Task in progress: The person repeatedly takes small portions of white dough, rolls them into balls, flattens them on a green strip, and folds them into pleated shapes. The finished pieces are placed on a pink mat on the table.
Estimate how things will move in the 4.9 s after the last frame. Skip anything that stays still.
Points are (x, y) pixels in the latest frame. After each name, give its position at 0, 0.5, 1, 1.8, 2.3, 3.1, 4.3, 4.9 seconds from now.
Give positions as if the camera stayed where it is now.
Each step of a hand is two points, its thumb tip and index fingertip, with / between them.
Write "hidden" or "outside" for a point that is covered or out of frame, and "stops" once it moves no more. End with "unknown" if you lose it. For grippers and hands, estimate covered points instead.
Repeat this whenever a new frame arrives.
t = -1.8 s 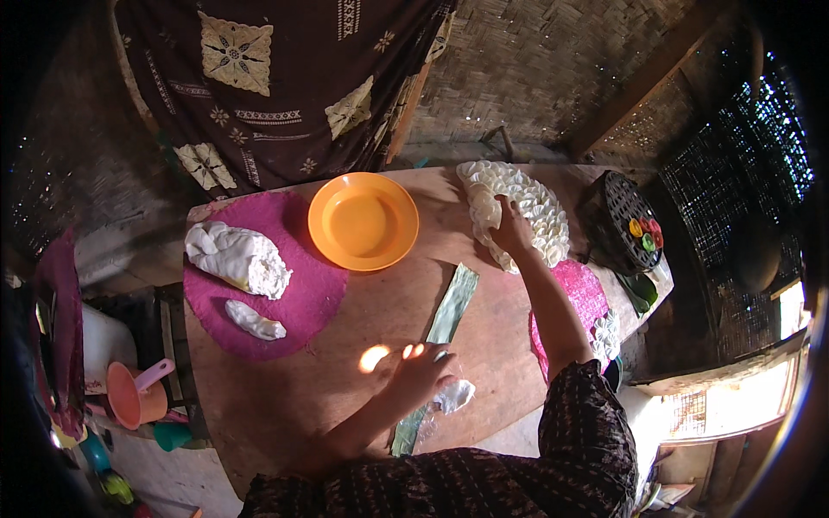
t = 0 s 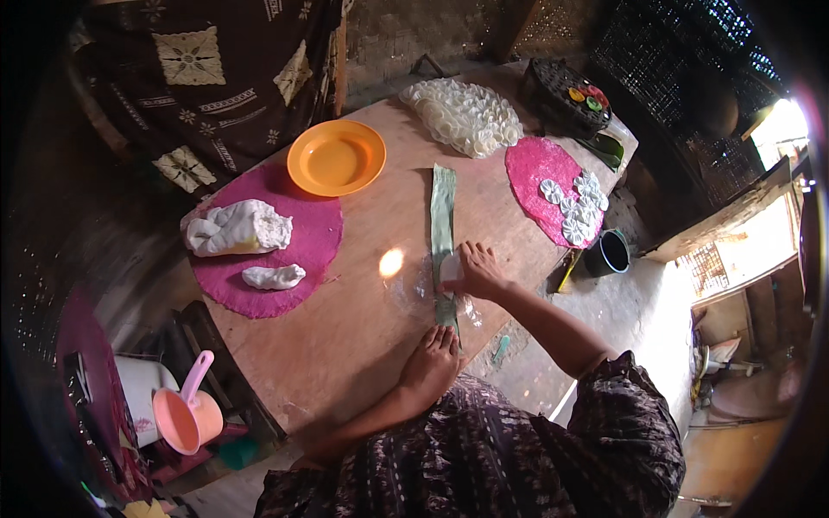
smooth white dough lump: (449, 271) (442, 185) (458, 235) (466, 237) (472, 243) (482, 259) (482, 259) hidden
clear plastic sheet: (434, 295) (439, 204) (423, 272) (389, 284) stops
pleated white dough piece: hidden hidden hidden (445, 262) (465, 247) (506, 233) (565, 210) (539, 207)
left hand: (464, 360)/(451, 336) (465, 356)/(453, 332) (411, 264)/(406, 253) (452, 261)/(451, 256) (462, 244)/(467, 240) (495, 239)/(501, 226) (471, 234)/(467, 219) (502, 212)/(494, 210)
right hand: (441, 288)/(459, 248) (433, 202)/(451, 175) (456, 244)/(466, 227) (467, 237)/(472, 237) (492, 235)/(482, 240) (519, 229)/(513, 217) (579, 219)/(567, 207) (563, 215)/(546, 205)

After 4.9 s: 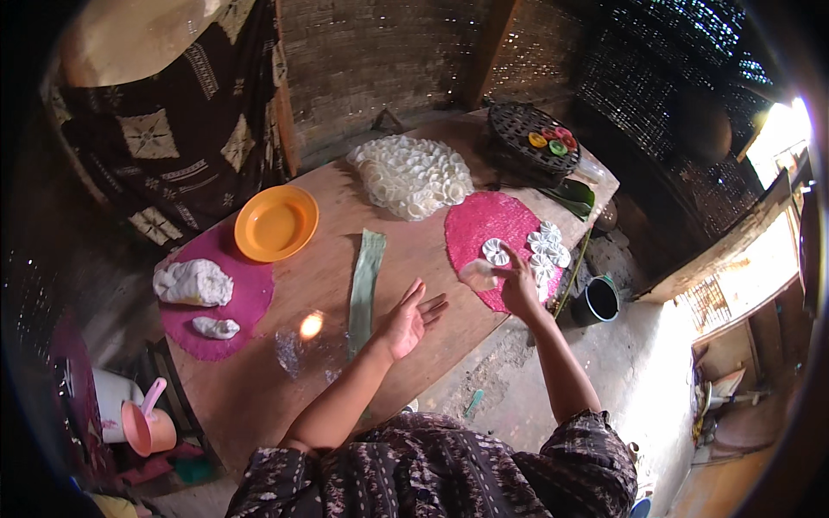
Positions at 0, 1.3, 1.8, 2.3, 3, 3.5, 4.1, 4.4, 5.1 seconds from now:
smooth white dough lump: hidden hidden (407, 326) (406, 330) (326, 303) (237, 349) (306, 325) (280, 303) (301, 283)
pleated white dough piece: (478, 275) (389, 325) (405, 190) (363, 170) hidden hidden hidden hidden hidden
left hand: (419, 286)/(422, 280) (368, 312)/(361, 289) (412, 337)/(400, 305) (416, 334)/(405, 321) (313, 285)/(339, 283) (211, 335)/(234, 332) (254, 325)/(283, 300) (243, 307)/(267, 281) (285, 269)/(308, 281)
right hand: (506, 282)/(487, 271) (395, 323)/(400, 285) (409, 194)/(404, 159) (363, 164)/(358, 138) (316, 223)/(315, 202) (295, 260)/(296, 238) (260, 396)/(226, 345) (261, 368)/(240, 318) (360, 171)/(365, 164)

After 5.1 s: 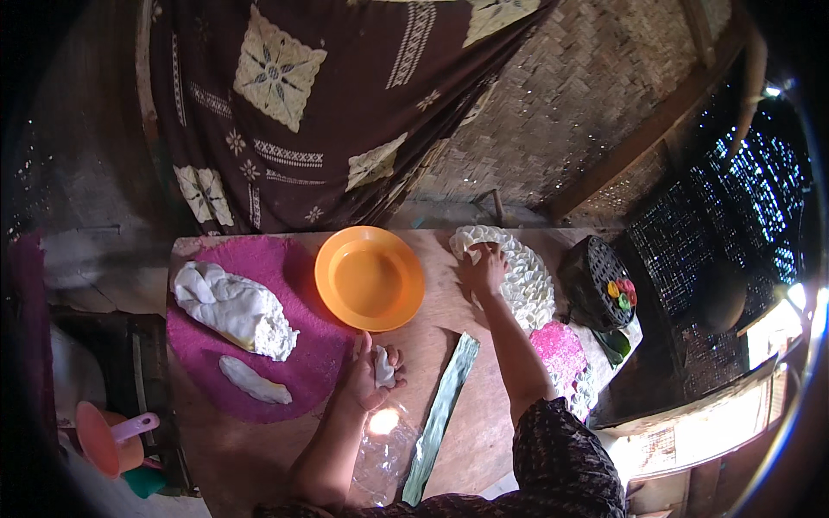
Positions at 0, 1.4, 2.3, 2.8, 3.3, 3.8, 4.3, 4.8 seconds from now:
smooth white dough lump: (382, 366) (394, 373) hidden hidden (333, 451) (336, 414) (402, 457) (421, 435)
clear plastic sheet: (385, 453) (385, 453) (385, 453) (385, 453) (385, 453) (416, 435) (367, 463) (397, 437)
left hand: (359, 336)/(386, 363) (379, 345)/(400, 351) (479, 494)/(525, 427) outside (333, 411)/(372, 415) (334, 377)/(374, 366) (393, 440)/(414, 430) (412, 499)/(406, 474)
right hand: (466, 255)/(472, 249) (467, 224)/(478, 212) outside unknown

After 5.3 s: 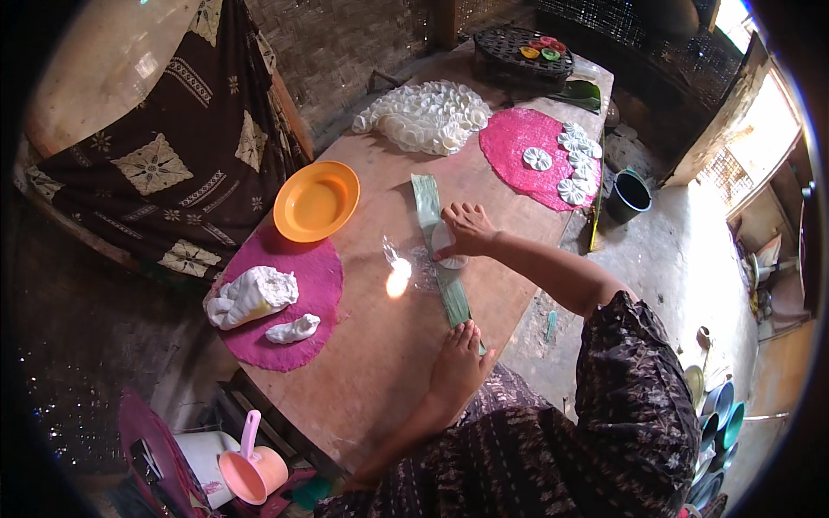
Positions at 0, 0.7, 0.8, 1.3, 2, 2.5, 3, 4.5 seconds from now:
smooth white dough lump: (447, 246) (438, 205) (440, 234) (447, 261) (442, 279) (463, 285) stops
clear plastic sheet: (420, 264) (424, 230) (398, 260) (404, 291) (417, 292) stops
pleated white dough piece: hidden hidden hidden (430, 309) (418, 310) (462, 271) (504, 230) (541, 154)
left hand: (491, 351)/(474, 328) (406, 284)/(415, 270) (407, 288)/(417, 274) (441, 307)/(435, 298) (427, 311)/(427, 307) (469, 310)/(467, 286) (494, 239)/(491, 218) (458, 181)/(455, 169)
right hand: (438, 260)/(447, 216) (427, 224)/(432, 202) (426, 247)/(436, 235) (437, 274)/(459, 261) (442, 296)/(438, 288) (495, 316)/(492, 310) (543, 243)/(513, 232) (558, 172)/(543, 156)

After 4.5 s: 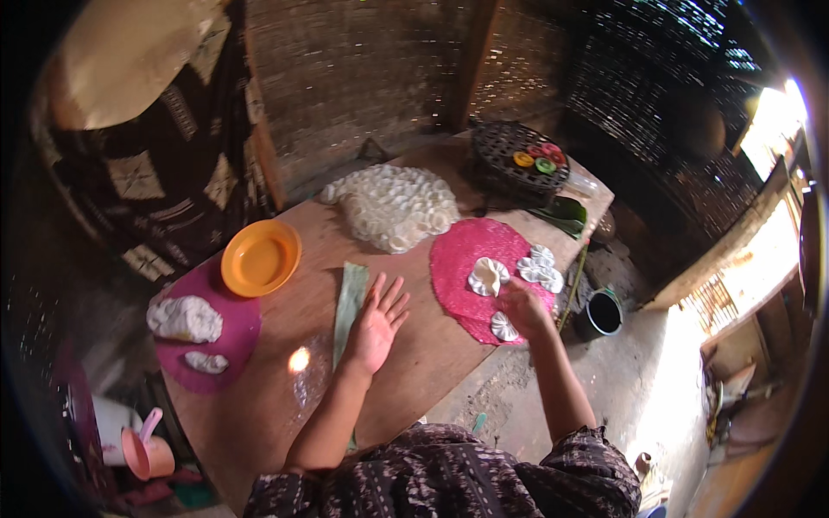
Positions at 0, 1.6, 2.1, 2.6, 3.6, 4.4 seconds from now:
smooth white dough lump: (357, 384) (357, 384) (357, 384) (358, 381) (360, 375) (357, 277)
clear plastic sheet: (315, 382) (315, 382) (315, 382) (321, 377) (340, 414) (363, 306)
pleated white dough piece: (490, 276) (343, 192) (335, 194) hidden hidden hidden
left hand: (372, 293)/(384, 275) (298, 355)/(268, 332) (290, 367)/(269, 347) (317, 365)/(309, 359) (374, 451)/(361, 424) (357, 421)/(346, 400)
right hand: (501, 299)/(490, 279) (356, 196)/(340, 173) (342, 198)/(330, 171) (368, 384)/(379, 361) (353, 390)/(366, 356) (348, 298)/(359, 267)

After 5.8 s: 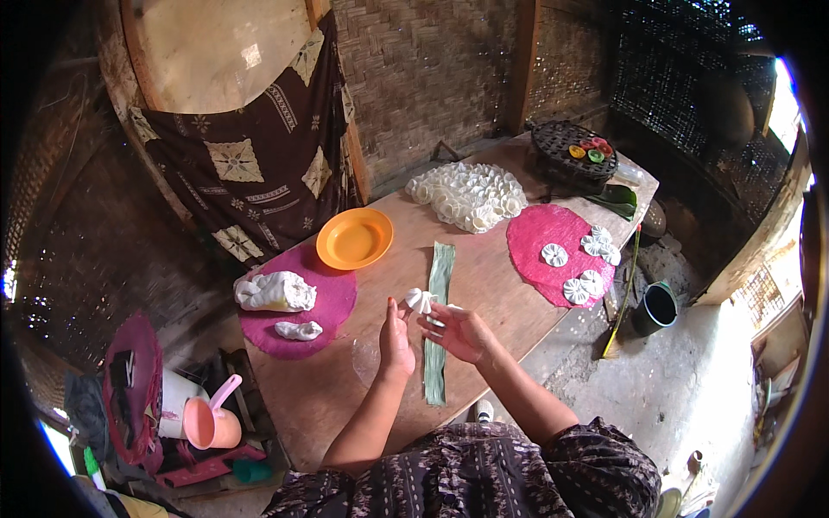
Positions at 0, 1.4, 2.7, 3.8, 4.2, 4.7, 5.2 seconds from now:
smooth white dough lump: (437, 320) (456, 315) (456, 315) (456, 315) (456, 315) (461, 325) (438, 305)
pleated white dough piece: (418, 300) (477, 321) (552, 258) (476, 294) (456, 287) (434, 191) (420, 192)
left hand: (393, 300)/(414, 295) (470, 317)/(459, 296) (471, 287)/(470, 281) (431, 286)/(454, 283) (451, 298)/(434, 280) (463, 329)/(455, 312) (439, 307)/(439, 308)
right hand: (443, 307)/(430, 302) (494, 313)/(479, 301) (571, 270)/(551, 256) (498, 290)/(488, 268) (462, 285)/(454, 251) (439, 185)/(430, 162) (420, 206)/(418, 182)

